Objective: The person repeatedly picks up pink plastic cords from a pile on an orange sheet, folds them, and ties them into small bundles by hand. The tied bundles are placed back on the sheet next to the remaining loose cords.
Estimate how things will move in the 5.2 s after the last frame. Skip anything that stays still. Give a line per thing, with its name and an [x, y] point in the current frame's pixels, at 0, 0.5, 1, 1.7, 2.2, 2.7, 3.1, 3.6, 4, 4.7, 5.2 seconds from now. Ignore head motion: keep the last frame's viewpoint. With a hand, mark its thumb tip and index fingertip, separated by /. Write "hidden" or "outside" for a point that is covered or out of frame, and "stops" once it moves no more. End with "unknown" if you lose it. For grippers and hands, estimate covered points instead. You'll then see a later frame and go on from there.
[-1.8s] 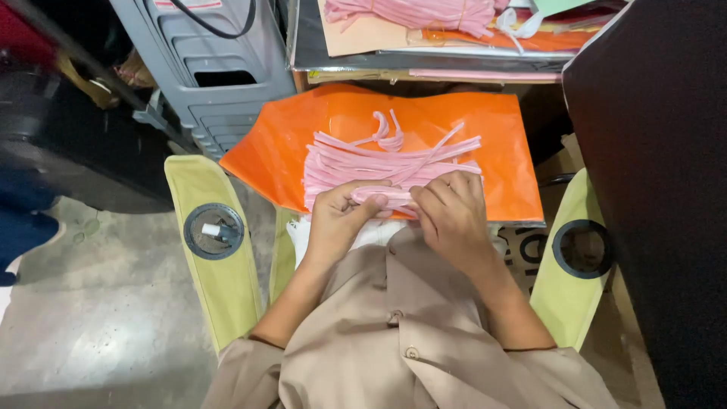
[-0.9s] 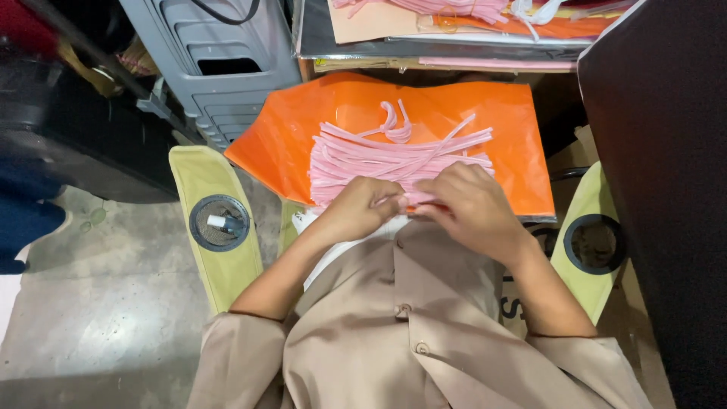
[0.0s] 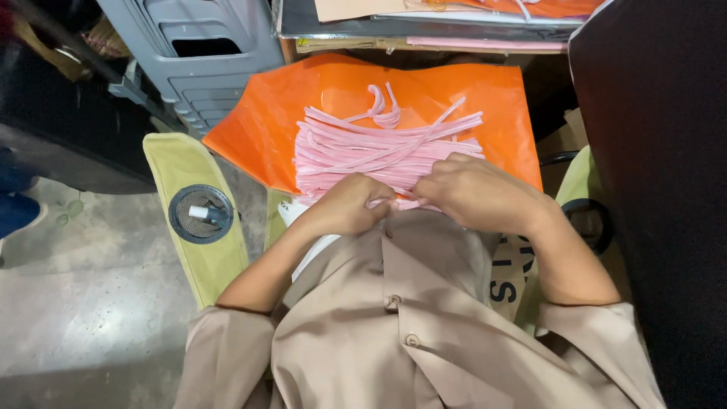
folded pink cord bundle: [403, 204] [395, 185] [409, 191] [418, 205] [416, 186] [423, 212] [435, 210] [428, 227] [409, 201] [408, 173] [412, 195]
left hand: [387, 208]/[395, 211] [382, 178]/[382, 184] [407, 192]/[414, 204] [402, 206]/[404, 216] [399, 189]/[401, 196] [411, 217]/[412, 233] [407, 214]/[414, 212] [404, 224]/[392, 224] [403, 205]/[409, 208] [406, 179]/[412, 173] [408, 207]/[393, 222]
right hand: [429, 198]/[429, 202] [408, 189]/[411, 196] [415, 193]/[411, 194] [428, 182]/[437, 197] [415, 177]/[415, 193] [424, 209]/[432, 224] [426, 206]/[443, 229] [423, 218]/[443, 238] [414, 198]/[416, 193] [417, 196]/[425, 197] [407, 195]/[422, 217]

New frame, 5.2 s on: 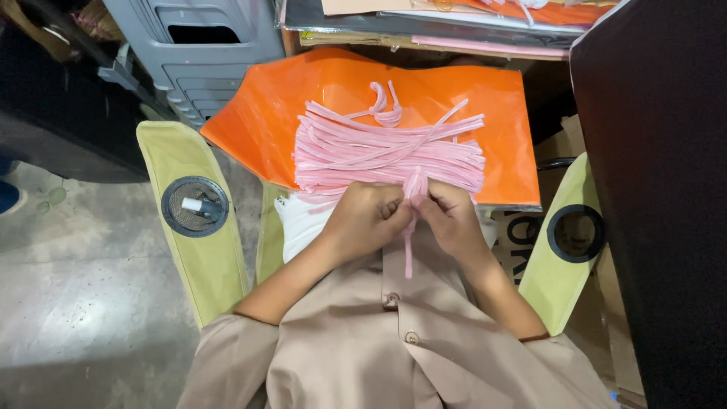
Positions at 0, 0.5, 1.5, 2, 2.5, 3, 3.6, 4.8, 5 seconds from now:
folded pink cord bundle: [415, 195] [417, 203] [428, 200] [420, 201] [407, 209] [393, 203] [388, 203] [399, 202] [403, 210]
left hand: [411, 207]/[394, 221] [405, 213]/[386, 232] [412, 207]/[419, 220] [399, 209]/[406, 210] [388, 213]/[391, 226] [373, 205]/[376, 220] [370, 204]/[369, 219] [380, 209]/[378, 228] [384, 218]/[381, 234]
right hand: [410, 195]/[423, 218] [401, 213]/[410, 222] [428, 189]/[435, 207] [429, 191]/[436, 200] [429, 199]/[423, 212] [403, 212]/[409, 186] [406, 204]/[414, 201] [425, 191]/[424, 201] [424, 193]/[424, 206]

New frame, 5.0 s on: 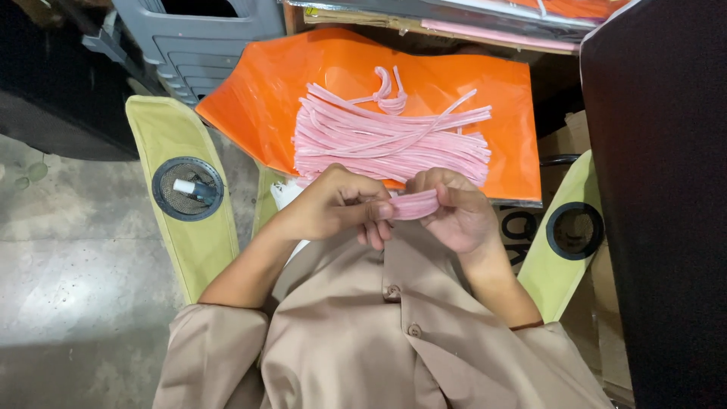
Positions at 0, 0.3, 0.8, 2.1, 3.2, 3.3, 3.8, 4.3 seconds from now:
folded pink cord bundle: [412, 204] [409, 196] [420, 207] [404, 209] [415, 197] [409, 189] [400, 187] [400, 172]
left hand: [393, 212]/[390, 229] [384, 205]/[392, 223] [395, 212]/[413, 215] [384, 217]/[409, 215] [414, 213]/[416, 239] [408, 205]/[411, 229] [399, 194]/[407, 222] [401, 196]/[405, 213]
right hand: [434, 187]/[433, 200] [436, 179]/[441, 196] [444, 183]/[446, 201] [421, 183]/[405, 196] [418, 165]/[403, 165] [409, 160]/[401, 163] [401, 154]/[386, 137] [408, 156]/[415, 115]

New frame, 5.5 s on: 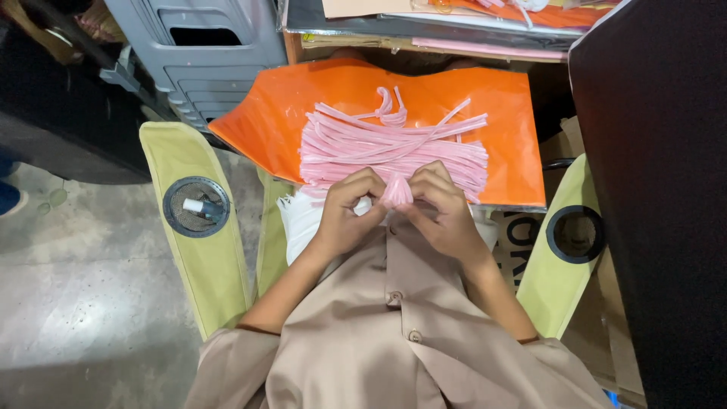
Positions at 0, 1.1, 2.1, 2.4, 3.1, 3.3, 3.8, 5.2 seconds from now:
folded pink cord bundle: [396, 192] [394, 109] stops
long pink cord: hidden hidden hidden hidden [354, 184] [355, 187] [355, 190] [321, 179]
left hand: [394, 198]/[385, 205] [242, 152]/[211, 128] [250, 167]/[243, 179] [276, 157]/[285, 175] [307, 170]/[345, 156] [310, 168]/[345, 148] [311, 164]/[342, 151] [173, 150]/[190, 131]
right hand: [394, 205]/[401, 205] [417, 147]/[415, 103] [393, 190]/[380, 165] [386, 164]/[380, 161] [375, 196]/[379, 196] [373, 200]/[379, 206] [368, 203]/[379, 214] [401, 193]/[402, 203]

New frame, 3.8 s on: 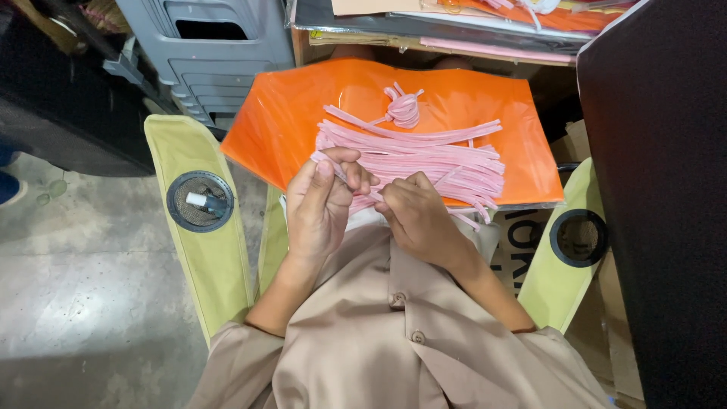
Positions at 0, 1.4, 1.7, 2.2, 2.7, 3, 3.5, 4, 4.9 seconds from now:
long pink cord: [366, 191] [332, 179] [333, 175] [334, 186] [412, 191] [415, 208] [390, 237] [431, 167] [354, 185]
left hand: [323, 164]/[354, 151] [184, 146]/[202, 128] [181, 150]/[198, 128] [202, 144]/[242, 129] [422, 189]/[423, 210] [421, 200]/[406, 234] [428, 219]/[421, 252] [425, 175]/[435, 179] [314, 111]/[325, 124]
right hand: [378, 205]/[388, 216] [411, 195]/[411, 205] [435, 187]/[427, 197] [445, 172]/[440, 176] [422, 197]/[425, 196] [425, 202]/[430, 204] [428, 217]/[434, 211] [435, 166]/[442, 164] [375, 214]/[374, 209]

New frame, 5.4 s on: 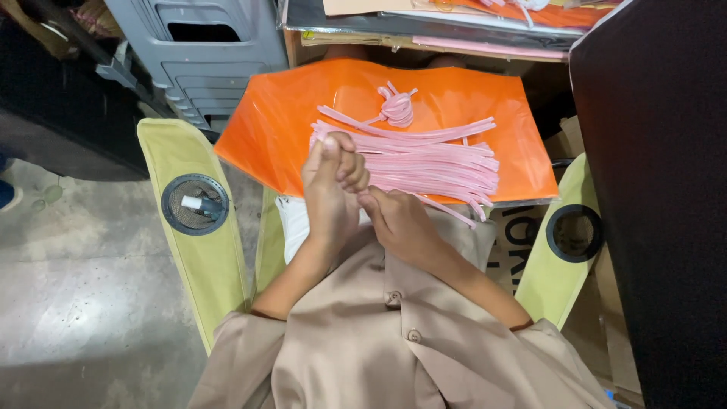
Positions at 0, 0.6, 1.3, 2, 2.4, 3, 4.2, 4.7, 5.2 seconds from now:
long pink cord: [357, 191] [348, 198] [348, 177] [394, 182] [402, 195] [407, 188] [367, 169] [346, 157] [348, 155]
left hand: [329, 138]/[351, 146] [295, 140]/[317, 153] [280, 122]/[304, 124] [395, 172]/[405, 192] [404, 187]/[399, 223] [408, 189]/[406, 220] [350, 150]/[370, 156] [339, 148]/[352, 158] [346, 153]/[362, 164]
right hand: [360, 199]/[373, 214] [371, 210]/[373, 245] [375, 194]/[373, 218] [402, 182]/[420, 204] [407, 186]/[431, 212] [411, 189]/[414, 182] [379, 177]/[382, 180] [382, 182]/[386, 186] [383, 176]/[392, 171]

